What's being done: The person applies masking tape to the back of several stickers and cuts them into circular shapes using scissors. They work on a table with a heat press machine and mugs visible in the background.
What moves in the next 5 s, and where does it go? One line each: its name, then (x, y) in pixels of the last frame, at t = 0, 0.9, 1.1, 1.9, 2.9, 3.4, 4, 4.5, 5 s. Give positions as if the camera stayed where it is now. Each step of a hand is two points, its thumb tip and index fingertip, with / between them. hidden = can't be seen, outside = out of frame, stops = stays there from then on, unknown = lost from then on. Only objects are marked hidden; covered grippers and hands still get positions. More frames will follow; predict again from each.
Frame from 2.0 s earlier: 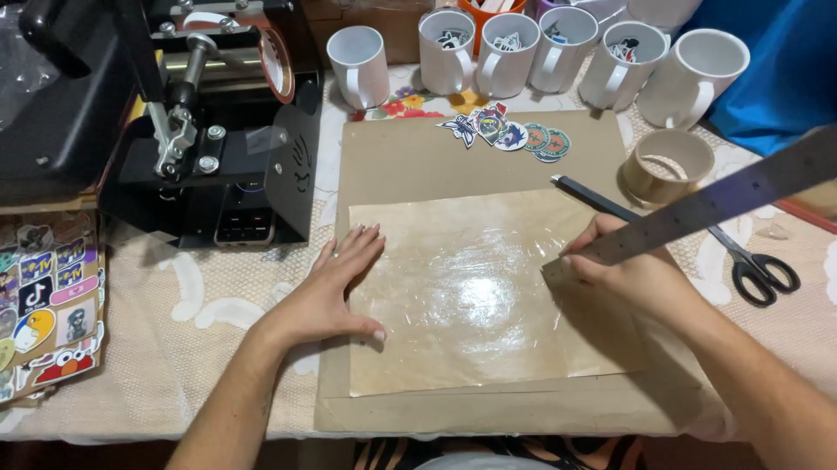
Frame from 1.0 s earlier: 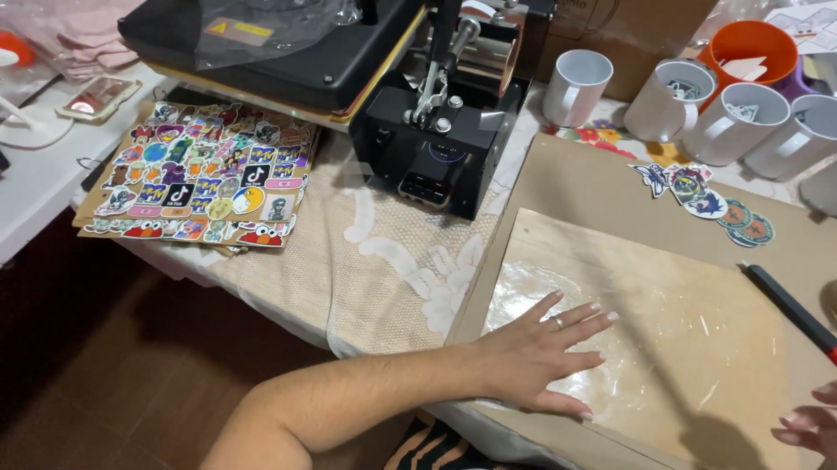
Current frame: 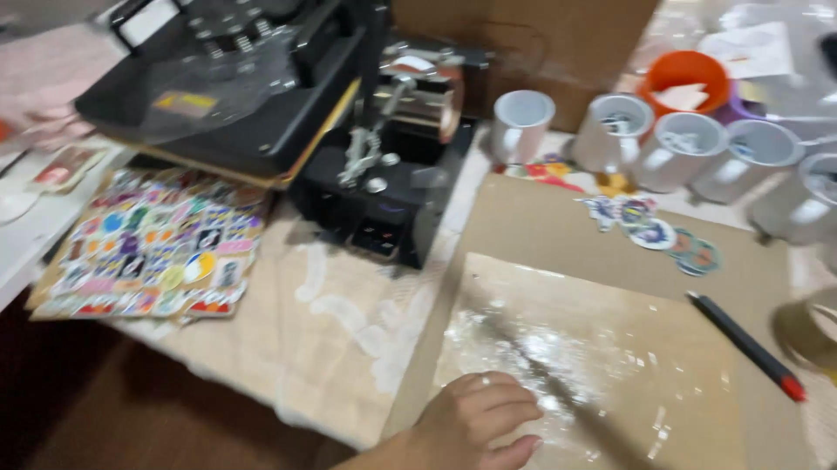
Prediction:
long steel ruler: hidden (436, 326) (351, 297) hidden (786, 289) outside outside outside outside
left hand: (543, 432)/(538, 411) (424, 318)/(436, 304) (406, 336)/(404, 314) unknown

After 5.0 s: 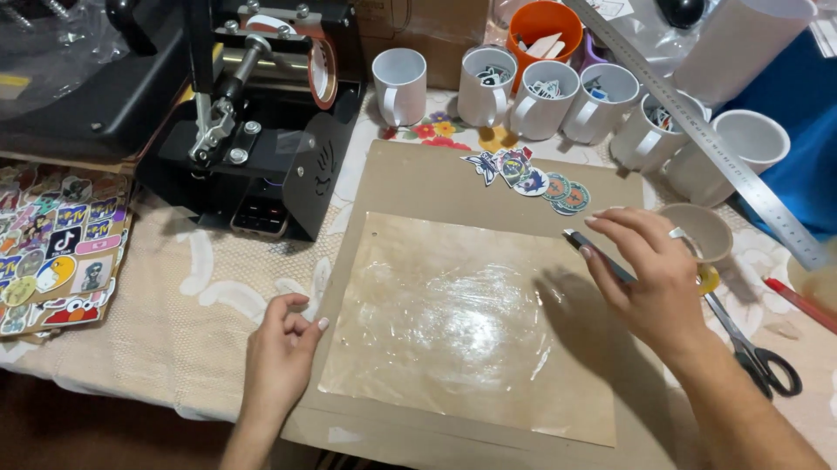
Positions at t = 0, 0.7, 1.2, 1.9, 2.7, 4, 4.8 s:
small yellow tape roll: (706, 278) (706, 278) (706, 278) (706, 278) (701, 282) (488, 313) (489, 319)
left hand: (323, 320)/(310, 304) (270, 312)/(263, 272) (462, 262)/(461, 224) (463, 274)/(456, 226) (467, 275)/(464, 226) (475, 309)/(479, 294) (483, 320)/(486, 307)
right hand: (589, 245)/(591, 221) (579, 295)/(583, 272) (541, 194)/(567, 165) (563, 207)/(577, 187) (702, 308)/(707, 290) (499, 332)/(500, 304) (487, 333)/(500, 332)

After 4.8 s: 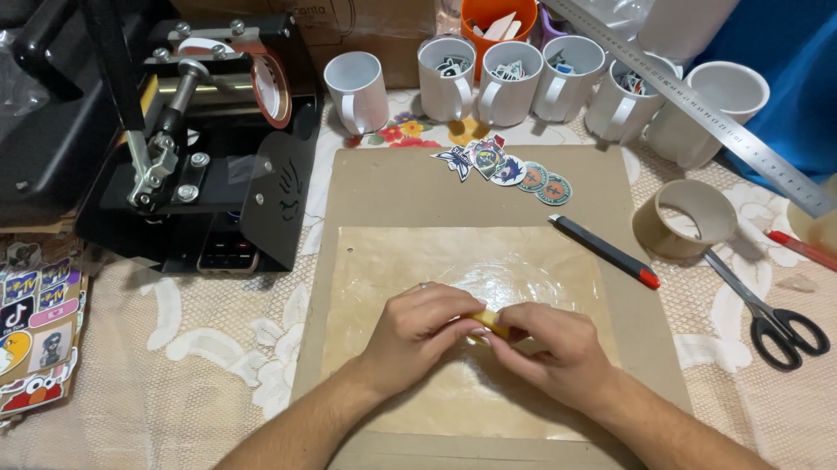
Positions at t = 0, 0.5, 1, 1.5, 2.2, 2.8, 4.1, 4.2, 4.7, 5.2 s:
small yellow tape roll: (487, 322) (487, 321) (490, 312) (477, 326) (487, 321) (488, 309) (477, 332) (477, 333) (483, 338) (481, 345)
left hand: (480, 325)/(481, 310) (480, 325)/(481, 310) (485, 333)/(481, 290) (479, 335)/(483, 304) (472, 320)/(476, 307) (472, 313)/(479, 302) (480, 345)/(491, 322) (478, 344)/(490, 323) (478, 348)/(491, 326) (481, 354)/(496, 335)
right hand: (487, 338)/(501, 334) (487, 336)/(501, 333) (502, 324)/(512, 300) (481, 346)/(501, 337) (484, 342)/(509, 328) (491, 329)/(514, 324) (490, 343)/(497, 352) (491, 344)/(494, 351) (492, 348)/(489, 346) (477, 374)/(491, 359)

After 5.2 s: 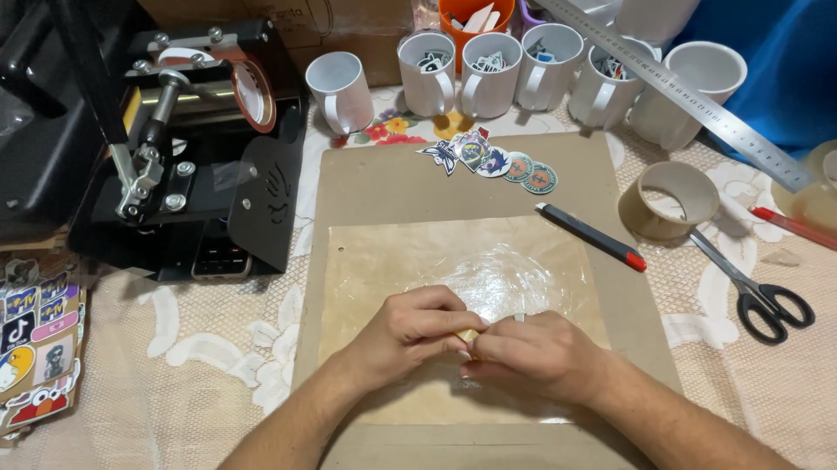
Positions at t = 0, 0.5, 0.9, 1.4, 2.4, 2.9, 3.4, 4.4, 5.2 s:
small yellow tape roll: (468, 338) (469, 345) (465, 322) (480, 288) (482, 291) (476, 297) (479, 296) (477, 297) (455, 317)
left hand: (469, 347)/(483, 327) (468, 349)/(481, 329) (460, 321)/(467, 292) (450, 298)/(457, 283) (456, 301)/(459, 282) (447, 287)/(450, 300) (442, 293)/(455, 279) (449, 304)/(448, 305) (437, 288)/(444, 292)
right hand: (466, 366)/(479, 351) (463, 377)/(483, 357) (483, 349)/(486, 319) (469, 319)/(470, 310) (471, 320)/(471, 311) (469, 326)/(466, 318) (473, 328)/(470, 317) (469, 329)/(472, 317) (452, 344)/(470, 320)

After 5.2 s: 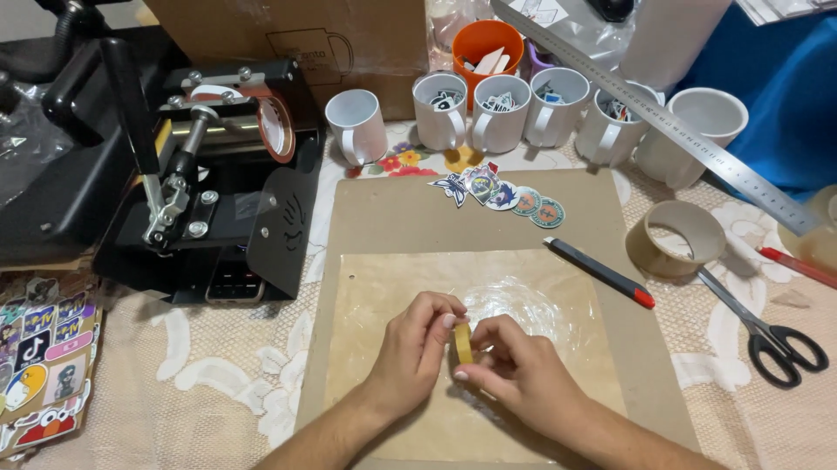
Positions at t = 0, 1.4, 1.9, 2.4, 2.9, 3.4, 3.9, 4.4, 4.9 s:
small yellow tape roll: (463, 345) (452, 341) (441, 349) (439, 359) (429, 352) hidden hidden hidden (441, 349)
black-handled scissors: (758, 329) (758, 329) (749, 323) (692, 411) (545, 360) (540, 355) (535, 363) (531, 365) (530, 351)
left hand: (447, 316)/(453, 320) (445, 305)/(449, 312) (437, 303)/(450, 310) (438, 313)/(447, 321) (425, 313)/(440, 314) (437, 317)/(450, 315) (440, 319)/(450, 319) (442, 317)/(453, 318) (447, 321)/(449, 280)
right hand: (460, 372)/(478, 348) (523, 373)/(516, 339) (782, 365)/(758, 323) (710, 455)/(687, 408) (552, 406)/(534, 371) (539, 396)/(519, 370) (535, 404)/(512, 378) (532, 405)/(513, 380) (532, 391)/(513, 363)

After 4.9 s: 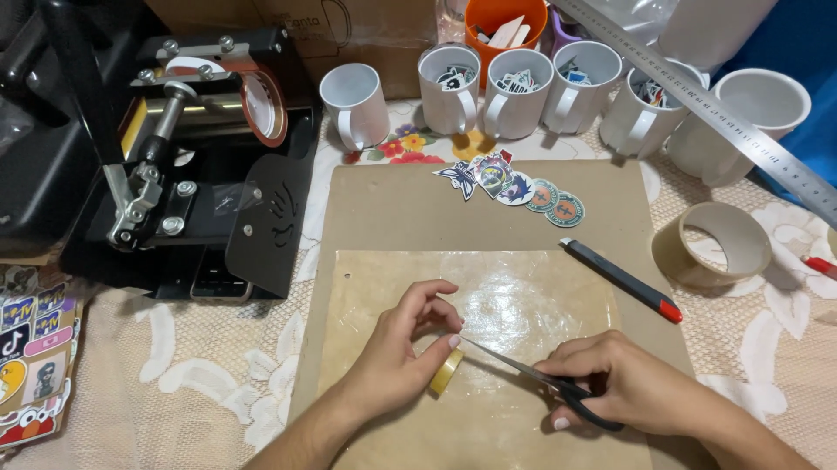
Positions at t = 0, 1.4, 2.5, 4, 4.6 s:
small yellow tape roll: (445, 372) (459, 350) (456, 367) (460, 389) (461, 373)
black-handled scissors: (545, 380) (479, 377) (568, 398) (564, 397) (565, 388)
left hand: (453, 340)/(456, 293) (447, 315)/(420, 260) (459, 328)/(453, 277) (466, 333)/(455, 275) (467, 337)/(440, 252)
right hand: (546, 425)/(525, 389) (463, 380)/(480, 365) (562, 436)/(584, 419) (553, 426)/(556, 412) (558, 412)/(556, 397)

